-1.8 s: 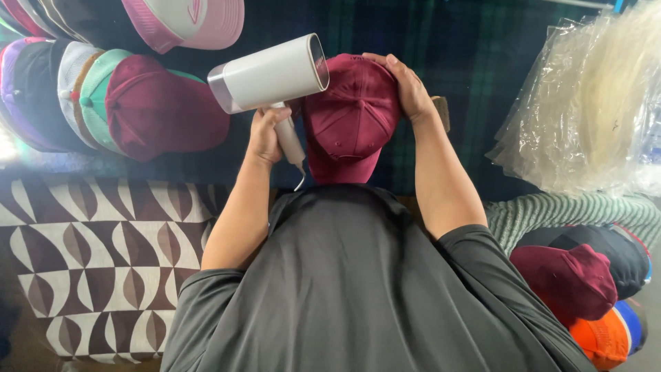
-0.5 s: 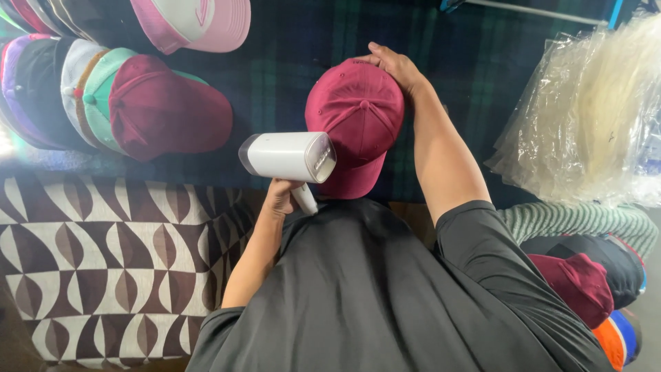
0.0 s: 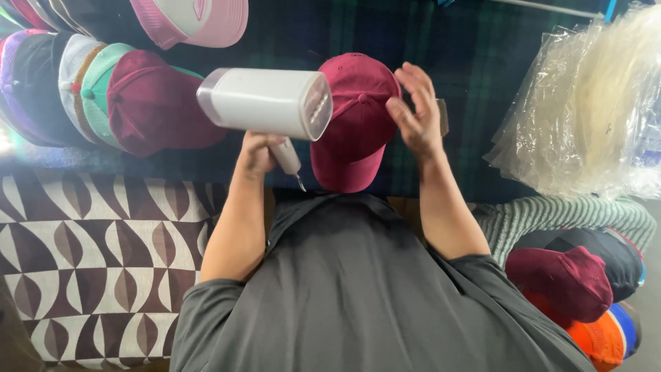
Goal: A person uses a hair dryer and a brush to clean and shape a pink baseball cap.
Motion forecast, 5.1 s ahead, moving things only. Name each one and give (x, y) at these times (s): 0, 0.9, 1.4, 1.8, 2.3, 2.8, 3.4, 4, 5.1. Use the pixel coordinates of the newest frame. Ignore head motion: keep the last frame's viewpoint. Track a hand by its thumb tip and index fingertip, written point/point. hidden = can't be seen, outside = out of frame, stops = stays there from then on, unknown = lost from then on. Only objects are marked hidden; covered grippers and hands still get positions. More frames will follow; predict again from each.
white handheld steamer (hair dryer): (265, 103) (282, 71) (327, 52) (331, 41) (260, 92) (261, 107) (260, 114) (328, 29) (273, 47)
dark pink baseball cap: (354, 121) (346, 123) (346, 125) (344, 124) (343, 116) stops
left hand: (282, 141)/(278, 115) (276, 113)/(262, 102) (306, 88)/(288, 74) (313, 84)/(296, 60) (266, 127)/(261, 124) (268, 135)/(263, 132) (266, 138)/(263, 137) (308, 66)/(286, 49) (262, 86)/(260, 86)
right hand: (397, 94)/(398, 71) (334, 119)/(372, 58) (329, 125)/(375, 58) stops

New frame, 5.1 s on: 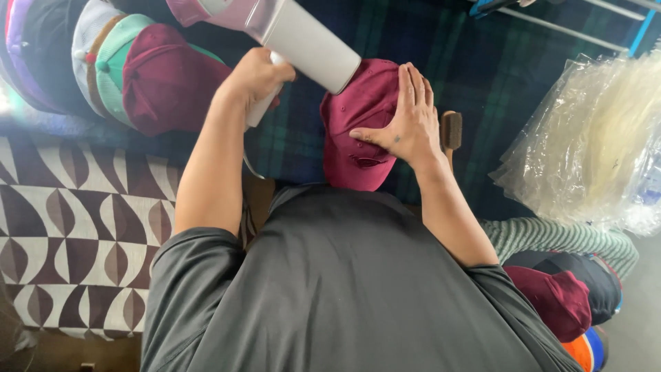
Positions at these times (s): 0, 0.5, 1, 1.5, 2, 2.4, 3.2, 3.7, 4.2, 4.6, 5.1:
white handheld steamer (hair dryer): (303, 43) (285, 103) (283, 113) (283, 119) (283, 119) (282, 121) (270, 87) (364, 58) (335, 34) (396, 77) (352, 41)
dark pink baseball cap: (362, 124) (366, 122) (365, 124) (364, 125) (364, 126) (363, 125) (364, 121) (363, 130) (372, 119) (365, 137) (366, 125)
left hand: (287, 82)/(284, 81) (285, 132)/(280, 120) (288, 140)/(276, 116) (287, 146)/(284, 145) (287, 144)/(284, 145) (287, 145)/(282, 150) (272, 120)/(248, 75) (333, 91)/(312, 77) (304, 67)/(285, 48) (347, 96)/(329, 79) (322, 58)/(317, 44)
right hand: (351, 132)/(405, 66) (351, 132)/(406, 66) (351, 134)/(405, 67) (351, 135)/(406, 68) (352, 134)/(407, 67) (351, 134)/(407, 67) (352, 129)/(406, 72) (349, 131)/(407, 69) (383, 69)/(371, 62) (377, 53)/(358, 65) (381, 57)/(374, 67)

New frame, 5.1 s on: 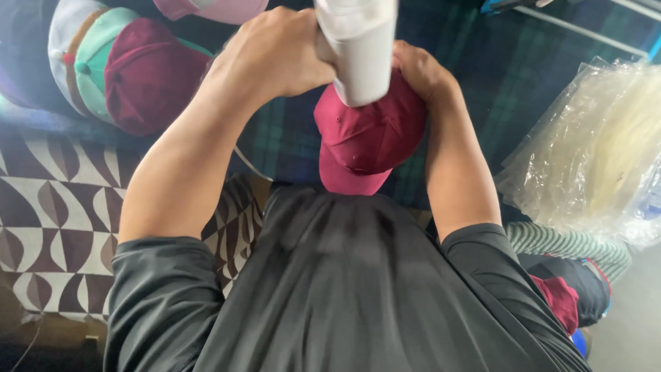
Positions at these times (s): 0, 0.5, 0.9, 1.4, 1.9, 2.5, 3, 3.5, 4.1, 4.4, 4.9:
white handheld steamer (hair dryer): (357, 46) (295, 57) (279, 99) (279, 112) (333, 156) (502, 146) (463, 63) (494, 117) (466, 55) (498, 74) (458, 66)
dark pink baseball cap: (369, 127) (370, 128) (373, 127) (374, 130) (389, 135) (379, 141) (381, 130) stops
left hand: (323, 65)/(319, 47) (281, 93)/(276, 94) (277, 129)/(274, 118) (277, 143)/(274, 141) (334, 211)/(346, 190) (375, 162)/(342, 119) (377, 171)/(348, 123) (399, 50)/(403, 61) (396, 67)/(390, 80) (413, 73)/(410, 80) (397, 72)/(401, 80)
right hand: (389, 56)/(380, 65) (389, 40)/(362, 47) (389, 36)/(364, 45) (389, 40)/(365, 46) (365, 240)/(370, 193) (486, 176)/(487, 181) (470, 100)/(482, 80) (494, 151)/(495, 149) (474, 84)/(489, 79) (503, 104)/(503, 93) (462, 114)/(479, 89)

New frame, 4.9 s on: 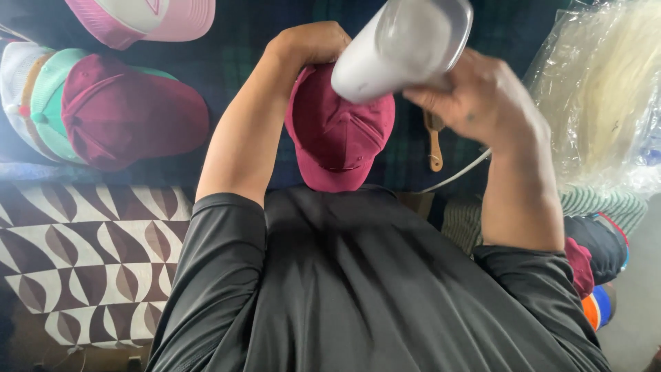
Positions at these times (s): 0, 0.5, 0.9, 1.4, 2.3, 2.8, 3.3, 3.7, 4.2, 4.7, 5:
white handheld steamer (hair dryer): (403, 50) (426, 84) (416, 76) (402, 37) (418, 90) (445, 91) (409, 36) (430, 62) (455, 97) (429, 48) (441, 92)
left hand: (349, 64)/(356, 71) (361, 57)/(364, 64) (357, 57)/(362, 63) (340, 63)/(349, 70) (317, 79)/(311, 52) (315, 98)/(309, 72) (314, 93)/(310, 67) (314, 94)/(310, 68) (361, 63)/(368, 53) (354, 56)/(367, 65) (362, 62)/(370, 69)
right hand: (415, 98)/(430, 69) (433, 125)/(465, 111) (425, 124)/(450, 103) (420, 68)/(436, 53) (429, 129)/(448, 129) (449, 134)/(461, 127) (430, 56)/(437, 45) (441, 79)/(436, 95) (467, 122)/(456, 128) (442, 66)/(442, 78) (449, 110)/(444, 123)

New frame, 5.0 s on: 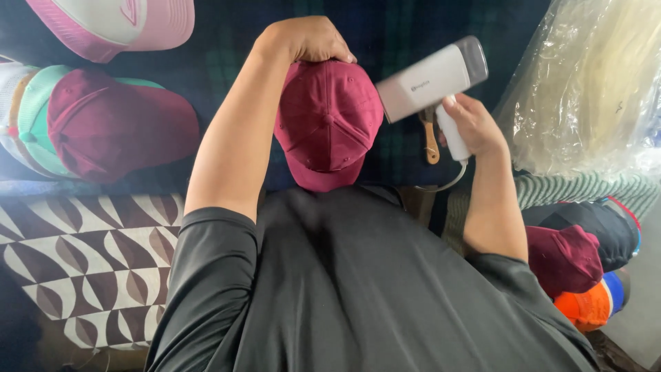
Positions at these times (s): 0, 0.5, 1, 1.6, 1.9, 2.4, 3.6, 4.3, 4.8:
white handheld steamer (hair dryer): (432, 81) (435, 103) (425, 56) (433, 123) (408, 75) (391, 87) (414, 100) (417, 113) (413, 123)
left hand: (345, 56)/(355, 62) (352, 57)/(351, 66) (352, 52)/(358, 58) (314, 110)/(303, 80) (333, 142)/(288, 92) (338, 142)/(289, 93) (341, 138)/(289, 87) (336, 139)/(288, 91) (337, 142)/(290, 91)
right hand: (441, 99)/(437, 113) (449, 134)/(436, 122) (439, 78)/(433, 91) (439, 158)/(459, 139) (413, 129)/(439, 111) (396, 136)/(423, 115) (408, 146)/(432, 123) (417, 152)/(437, 138) (416, 158)/(441, 135)

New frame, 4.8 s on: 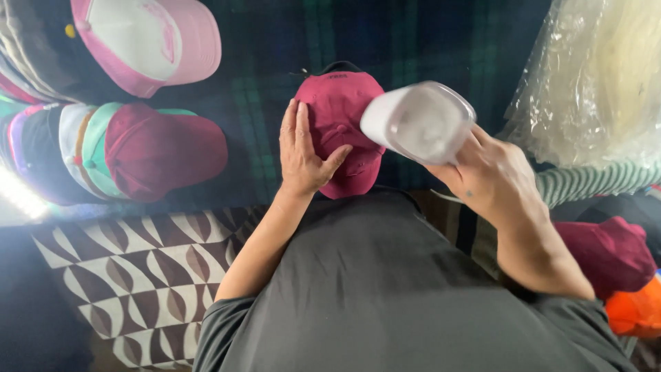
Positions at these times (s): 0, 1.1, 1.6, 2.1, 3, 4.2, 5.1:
white handheld steamer (hair dryer): (418, 122) (438, 69) (442, 94) (432, 100) (435, 87) (408, 143) (420, 190)
left hand: (350, 148)/(304, 106) (347, 148)/(301, 103) (377, 82)/(380, 84) (370, 79)/(381, 85) (367, 83)/(367, 80) (301, 153)/(301, 147) (304, 152)/(305, 153)
right hand: (424, 154)/(446, 130) (452, 88)/(444, 101) (454, 119)/(453, 129) (444, 117)/(437, 132) (433, 132)/(446, 144) (408, 179)/(428, 166) (413, 211)/(430, 203)

